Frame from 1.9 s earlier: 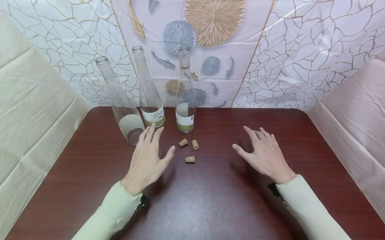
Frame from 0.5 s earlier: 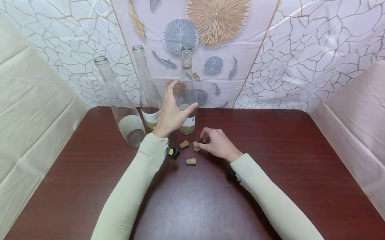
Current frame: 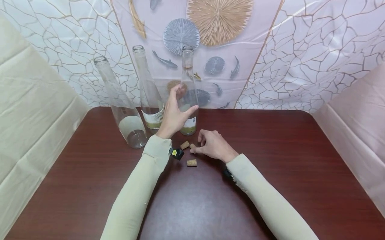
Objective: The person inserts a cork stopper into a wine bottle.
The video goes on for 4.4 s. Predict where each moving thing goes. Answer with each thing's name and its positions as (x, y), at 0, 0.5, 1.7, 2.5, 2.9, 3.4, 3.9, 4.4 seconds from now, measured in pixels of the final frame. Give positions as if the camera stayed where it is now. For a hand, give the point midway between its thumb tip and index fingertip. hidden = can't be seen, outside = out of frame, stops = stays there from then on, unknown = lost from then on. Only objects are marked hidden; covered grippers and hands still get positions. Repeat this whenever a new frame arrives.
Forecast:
clear glass wine bottle: (188, 97) (190, 98) (209, 109) (215, 117) stops
tan cork stopper: (193, 147) (194, 148) (226, 131) (232, 133) (236, 131) (239, 122) (242, 115) (245, 102)
left hand: (194, 96) (194, 96) (216, 110) (222, 119) stops
right hand: (199, 146) (200, 148) (228, 128) (235, 131) (237, 132) (239, 126) (243, 119) (245, 107)

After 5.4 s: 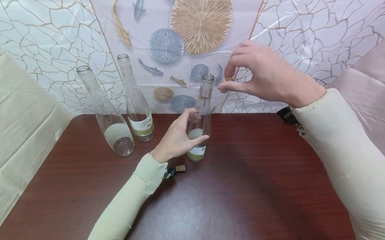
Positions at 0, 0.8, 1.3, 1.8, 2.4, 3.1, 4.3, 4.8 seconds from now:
clear glass wine bottle: (202, 123) (201, 123) (201, 123) (201, 124) (201, 123) (202, 124) (236, 99) (251, 95)
tan cork stopper: (227, 81) (209, 72) (208, 70) (208, 71) (209, 72) (210, 72) (253, 46) (270, 47)
left hand: (207, 124) (207, 124) (208, 125) (208, 125) (208, 124) (209, 124) (243, 99) (255, 96)
right hand: (228, 86) (212, 70) (211, 75) (210, 74) (211, 74) (222, 81) (263, 122) (230, 150)

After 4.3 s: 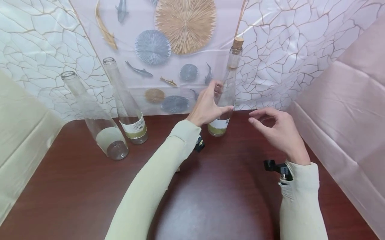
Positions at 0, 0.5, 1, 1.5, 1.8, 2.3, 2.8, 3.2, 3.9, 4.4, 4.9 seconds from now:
clear glass wine bottle: (226, 97) (240, 92) (244, 92) (241, 94) stops
clear glass wine bottle: (98, 120) (98, 120) (98, 120) (98, 120) (98, 120) (98, 120) (98, 120) (99, 118) (96, 121) (104, 126) (141, 138)
tan cork stopper: (238, 44) (255, 44) (259, 46) (256, 49) stops
tan cork stopper: (175, 168) (175, 168) (175, 168) (175, 168) (175, 168) (175, 168) (175, 168) (173, 170) (175, 168) (185, 163) (201, 156)
left hand: (232, 97) (244, 94) (248, 94) (247, 96) (233, 96) (144, 101) (79, 107) (101, 116) (105, 118) (113, 125) (149, 138)
right hand: (252, 118) (222, 148) (222, 156) (227, 157) (223, 158) (206, 154) (185, 160) (179, 168) (182, 167) (192, 161) (203, 155)

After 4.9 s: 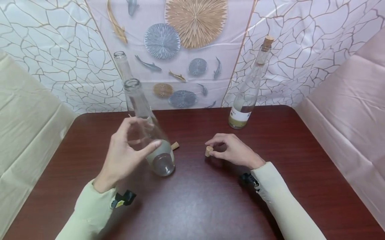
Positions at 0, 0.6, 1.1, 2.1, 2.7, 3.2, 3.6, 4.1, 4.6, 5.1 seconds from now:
clear glass wine bottle: (150, 132) (186, 134) stops
tan cork stopper: (209, 151) (217, 143) (218, 140) (219, 127) (215, 109) (208, 85) (193, 80) (186, 85) stops
left hand: (158, 133) (191, 135) (194, 134) (193, 125) stops
right hand: (210, 151) (221, 144) (223, 140) (222, 132) (220, 113) (211, 90) (204, 81) (192, 90) stops

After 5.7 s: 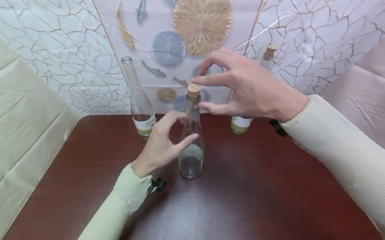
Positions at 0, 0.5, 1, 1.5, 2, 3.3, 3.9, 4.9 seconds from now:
clear glass wine bottle: (192, 139) (197, 136) (205, 116) (217, 98) (222, 97) (220, 99) stops
clear glass wine bottle: (139, 103) (139, 103) (139, 103) (139, 103) (139, 103) (139, 103) (142, 104) (164, 119)
tan cork stopper: (194, 91) (203, 88) (209, 65) (222, 50) (229, 52) stops
tan cork stopper: hidden (178, 150) (178, 150) (178, 150) (178, 150) (178, 150) (177, 149) (190, 152)
left hand: (198, 127) (207, 115) (213, 92) (225, 76) (231, 74) (134, 86) (145, 89) (169, 107)
right hand: (201, 95) (238, 106) (246, 139) (244, 158) (241, 166) (189, 147) (182, 149) (194, 151)

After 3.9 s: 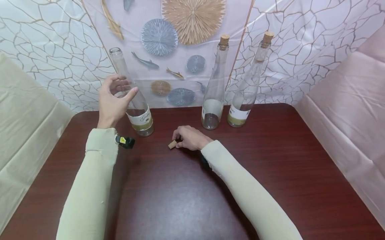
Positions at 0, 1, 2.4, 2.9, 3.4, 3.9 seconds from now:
clear glass wine bottle: (134, 99) (156, 114) (188, 137) stops
tan cork stopper: (173, 144) (185, 147) (221, 120) (214, 97) (200, 89) (191, 84)
left hand: (137, 83) (162, 101) (198, 128) stops
right hand: (179, 144) (190, 146) (229, 123) (225, 100) unknown

